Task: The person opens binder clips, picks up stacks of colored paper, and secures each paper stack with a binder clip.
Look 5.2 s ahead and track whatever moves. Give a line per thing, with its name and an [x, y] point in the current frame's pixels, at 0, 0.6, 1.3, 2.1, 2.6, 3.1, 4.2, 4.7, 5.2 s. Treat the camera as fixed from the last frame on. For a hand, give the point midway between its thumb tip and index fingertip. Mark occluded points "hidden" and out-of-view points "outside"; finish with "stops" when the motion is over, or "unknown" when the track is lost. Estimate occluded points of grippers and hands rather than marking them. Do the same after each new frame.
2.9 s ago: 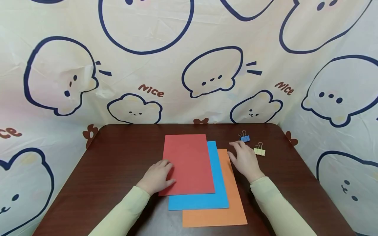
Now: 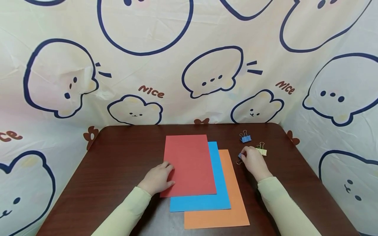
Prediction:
right hand: [237, 155] [240, 153] [244, 150] stops

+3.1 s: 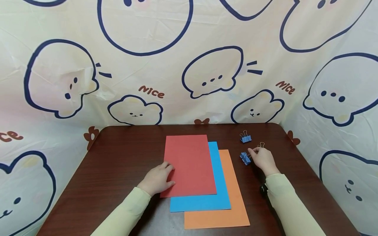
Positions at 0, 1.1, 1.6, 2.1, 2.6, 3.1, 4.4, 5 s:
left hand: [170, 176] [170, 177] [170, 176] [170, 177] [170, 176] [170, 177] [170, 167] [166, 150]
right hand: [247, 152] [244, 152] [245, 153] [245, 152] [242, 152] [241, 151] [239, 149] [239, 148]

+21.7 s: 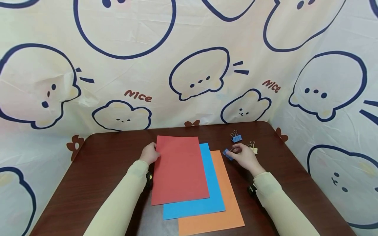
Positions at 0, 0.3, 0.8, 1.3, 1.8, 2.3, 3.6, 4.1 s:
blue binder clip: [228, 155] [226, 155] [219, 154] [213, 154] [210, 153] [204, 150] [198, 139] [194, 139]
right hand: [226, 149] [223, 150] [216, 152] [209, 152] [206, 151] [200, 150] [194, 139] [190, 139]

